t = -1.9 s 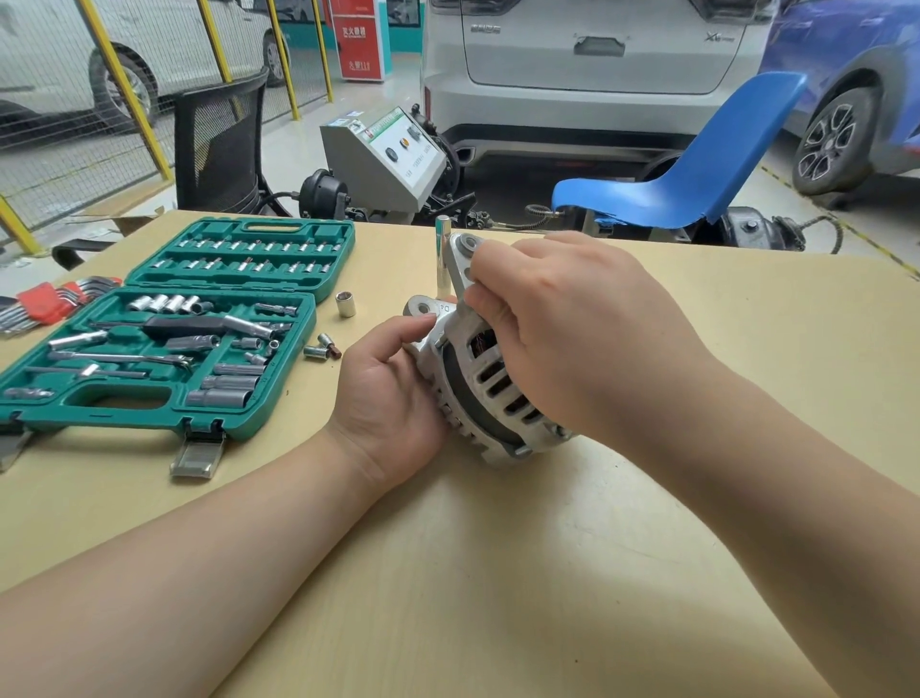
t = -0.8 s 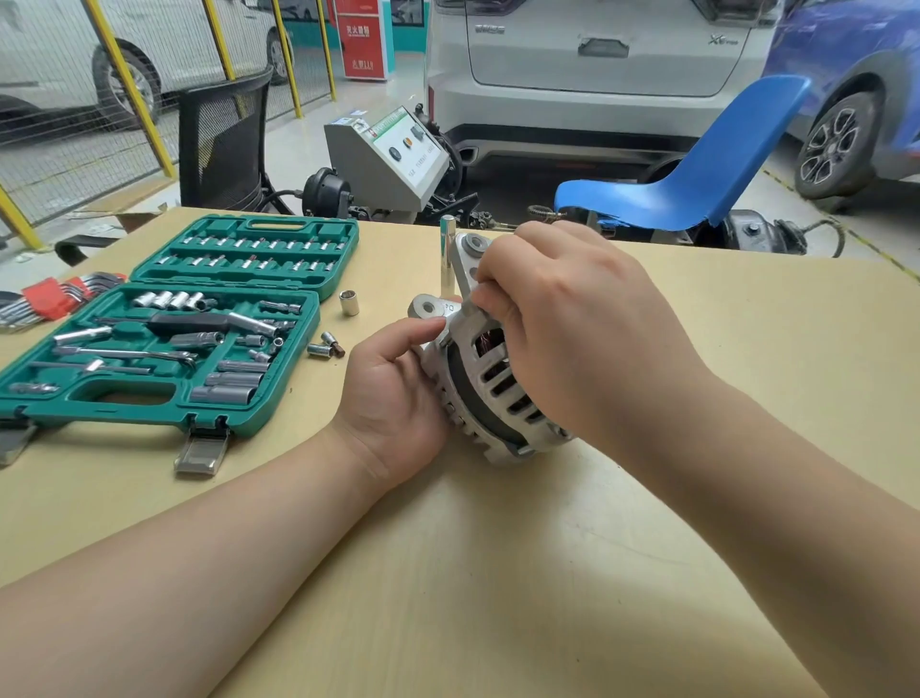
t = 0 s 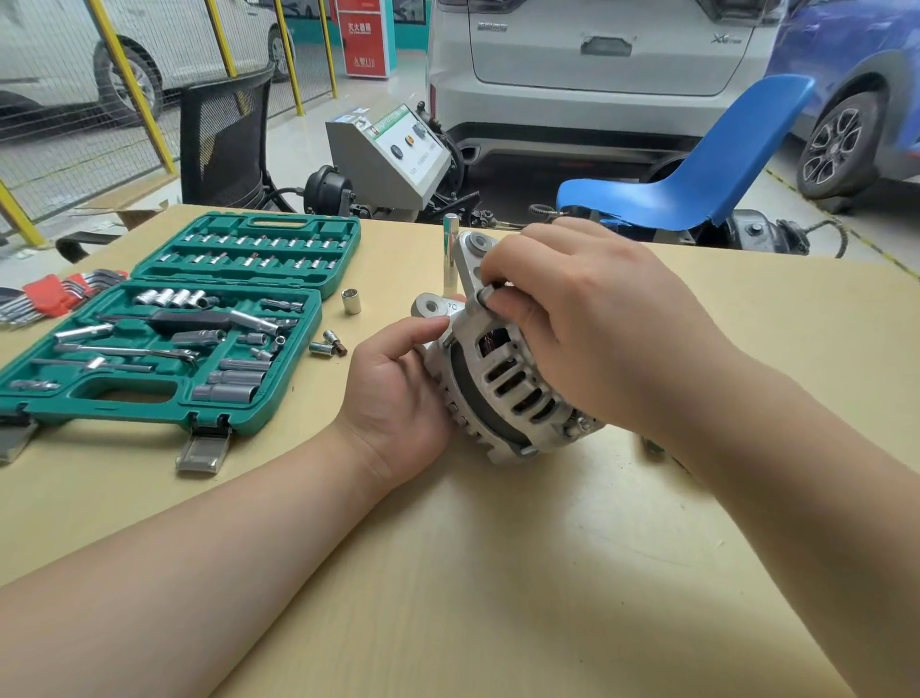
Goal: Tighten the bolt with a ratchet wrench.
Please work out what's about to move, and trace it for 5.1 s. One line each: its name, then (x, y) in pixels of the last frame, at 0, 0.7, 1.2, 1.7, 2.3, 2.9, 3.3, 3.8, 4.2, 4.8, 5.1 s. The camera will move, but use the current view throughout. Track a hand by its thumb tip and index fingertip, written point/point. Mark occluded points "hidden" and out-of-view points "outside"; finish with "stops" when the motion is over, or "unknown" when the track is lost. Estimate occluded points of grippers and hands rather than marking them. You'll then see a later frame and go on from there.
silver alternator: (503, 370) (499, 369) (541, 351) (549, 347) (546, 345) (542, 349) (538, 347) (539, 353) stops
green-handled ratchet wrench: hidden hidden (654, 392) (654, 392) (686, 302) (573, 283) (550, 233) (526, 240) (526, 236) (562, 241) (576, 258)
left hand: (455, 323)/(501, 310) (463, 325)/(505, 311) (491, 339)/(487, 289) (494, 332)/(488, 280) (495, 343)/(486, 284) (496, 344)/(487, 282) (486, 313)/(487, 286) (496, 303)/(491, 279) (499, 299)/(484, 262) (496, 304)/(493, 281) (493, 305)/(493, 279)
right hand: (501, 282)/(505, 283) (487, 279)/(509, 286) (591, 243)/(578, 232) (632, 336)/(661, 331) (610, 223)/(574, 246) (519, 266)/(522, 280) (505, 261)/(506, 263) (512, 255)/(506, 266) (494, 258)/(504, 269) (505, 287)/(501, 266) (512, 291)/(497, 255)

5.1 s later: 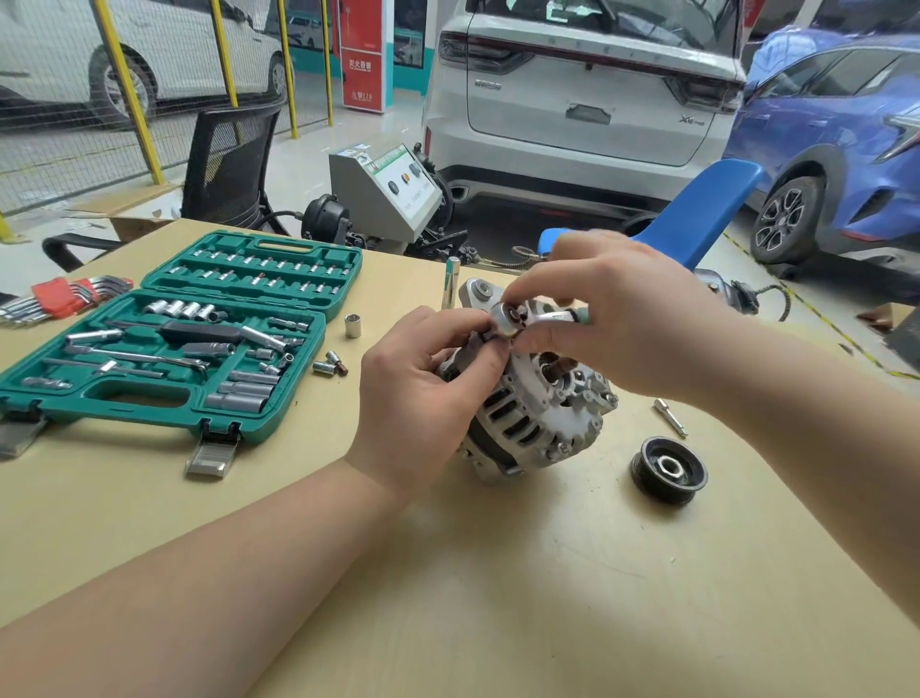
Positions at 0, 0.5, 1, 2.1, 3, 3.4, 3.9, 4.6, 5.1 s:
green-handled ratchet wrench: (572, 315) (525, 281) (423, 305) (416, 301) (419, 317) (415, 306) (414, 276) (467, 250) (408, 303)
left hand: (493, 341)/(495, 319) (489, 341)/(490, 316) (488, 334)/(493, 326) (486, 359)/(463, 339) (483, 352)/(471, 341) (481, 353)/(466, 342) (475, 355)/(461, 346) (479, 355)/(463, 339) (478, 352)/(465, 338)
right hand: (512, 332)/(500, 301) (487, 299)/(500, 299) (485, 334)/(469, 323) (480, 341)/(478, 328) (484, 346)/(486, 323) (474, 335)/(484, 320) (476, 337)/(490, 316) (478, 304)/(502, 307) (464, 327)/(473, 317)

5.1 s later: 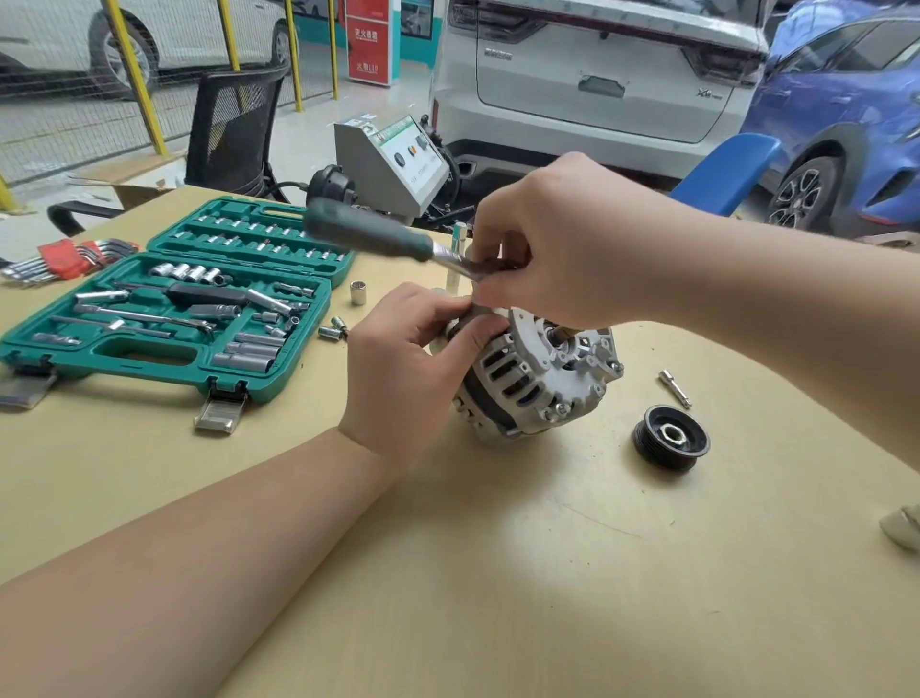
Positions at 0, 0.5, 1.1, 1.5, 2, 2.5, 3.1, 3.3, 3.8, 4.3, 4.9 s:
green-handled ratchet wrench: (417, 246) (446, 269) (469, 189) (463, 336) (466, 186) (436, 274) (445, 185) (430, 302) (451, 185) (505, 91) (654, 354)
left hand: (484, 312)/(472, 299) (484, 314)/(471, 296) (487, 307)/(475, 291) (480, 316)/(473, 300) (483, 306)/(472, 294) (485, 304)/(472, 299) (479, 301)/(473, 291) (489, 303)/(481, 312) (482, 302)/(478, 292) (481, 305)/(474, 296) (458, 334)/(446, 319)
right hand: (471, 284)/(480, 274) (492, 300)/(503, 282) (486, 246)/(504, 258) (493, 315)/(495, 294) (486, 245)/(500, 255) (479, 293)/(492, 269) (465, 248)/(500, 255) (479, 299)/(491, 277) (466, 239)/(501, 247) (530, 156)/(551, 176) (636, 382)/(618, 394)

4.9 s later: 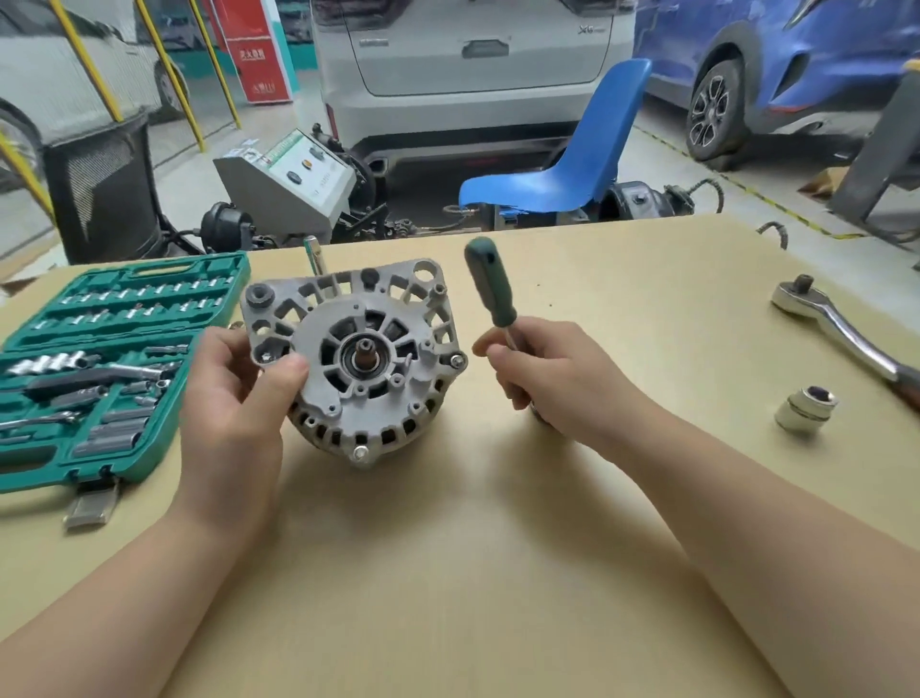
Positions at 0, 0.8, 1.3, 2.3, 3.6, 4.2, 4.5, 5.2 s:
silver alternator: (356, 360) (347, 368) (321, 430) (327, 465) (313, 468) (309, 468) (313, 465) (304, 466)
green-handled ratchet wrench: (506, 321) (457, 301) (300, 280) (368, 254) (345, 339) (329, 285) (367, 349) (330, 279)
left hand: (290, 360)/(274, 349) (308, 430)/(280, 389) (217, 327)/(254, 334) (239, 375)/(259, 364) (254, 359)/(276, 350) (256, 355)/(273, 353) (260, 351)/(265, 350) (249, 357)/(258, 360)
right hand: (493, 355)/(487, 369) (439, 323)/(436, 345) (304, 304)/(312, 318) (346, 259)/(324, 243) (269, 309)/(276, 298) (311, 325)/(272, 296) (269, 319)/(295, 309) (293, 319)/(267, 297)

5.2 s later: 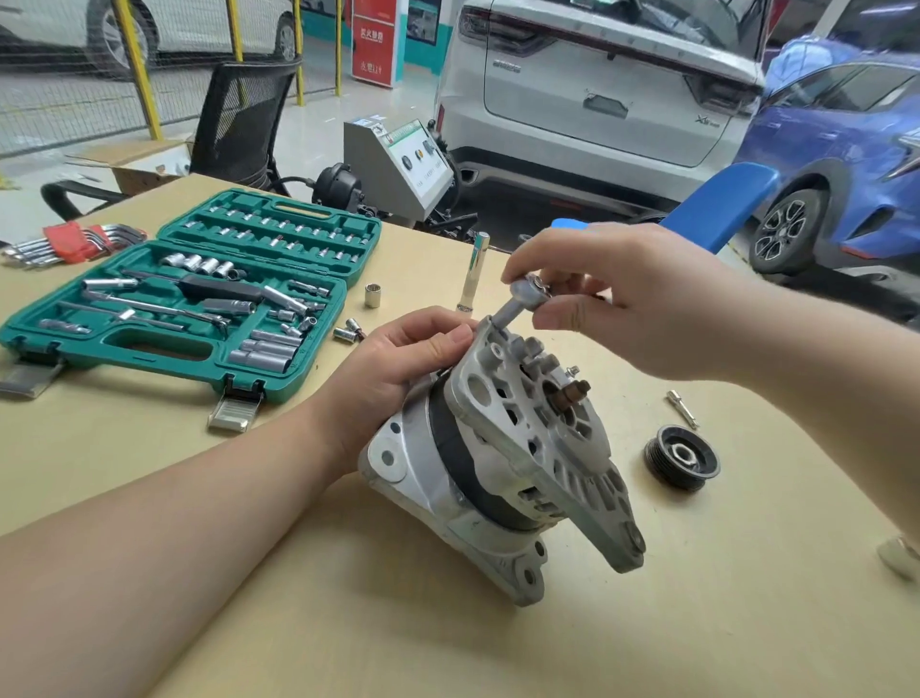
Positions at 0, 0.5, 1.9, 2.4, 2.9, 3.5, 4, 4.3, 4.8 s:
green-handled ratchet wrench: (584, 291) (596, 366) (573, 284) (597, 363) (578, 384) (586, 380) (594, 383) (580, 325) (582, 392)
left hand: (477, 333)/(487, 339) (465, 336)/(483, 339) (512, 304)/(524, 326) (506, 304)/(519, 320) (490, 297)/(518, 313) (493, 297)/(523, 316) (494, 294)/(520, 314) (496, 298)/(520, 319) (490, 294)/(517, 307)
right hand: (532, 313)/(510, 285) (503, 279)/(541, 311) (531, 318)/(509, 280) (516, 320)/(529, 297) (491, 293)/(531, 317) (490, 289)/(532, 316) (494, 305)/(533, 317) (518, 333)/(523, 298) (495, 305)/(522, 311)

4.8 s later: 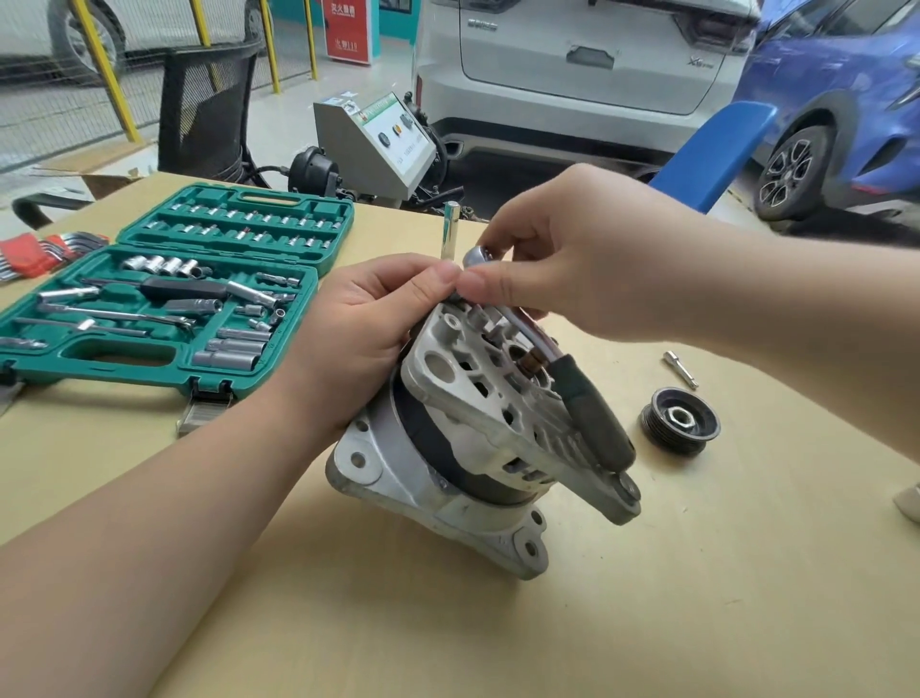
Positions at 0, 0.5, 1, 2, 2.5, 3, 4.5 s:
green-handled ratchet wrench: (556, 364) (461, 207) (385, 183) (400, 211) (400, 173) (395, 171) (389, 205)
left hand: (449, 266)/(478, 278) (448, 272)/(480, 288) (448, 277)/(478, 294) stops
right hand: (450, 277)/(487, 282) (478, 281)/(440, 247) (448, 285)/(425, 253) (459, 283)/(452, 253) (451, 268)/(471, 260) (448, 264)/(473, 263) (456, 288)/(461, 263)

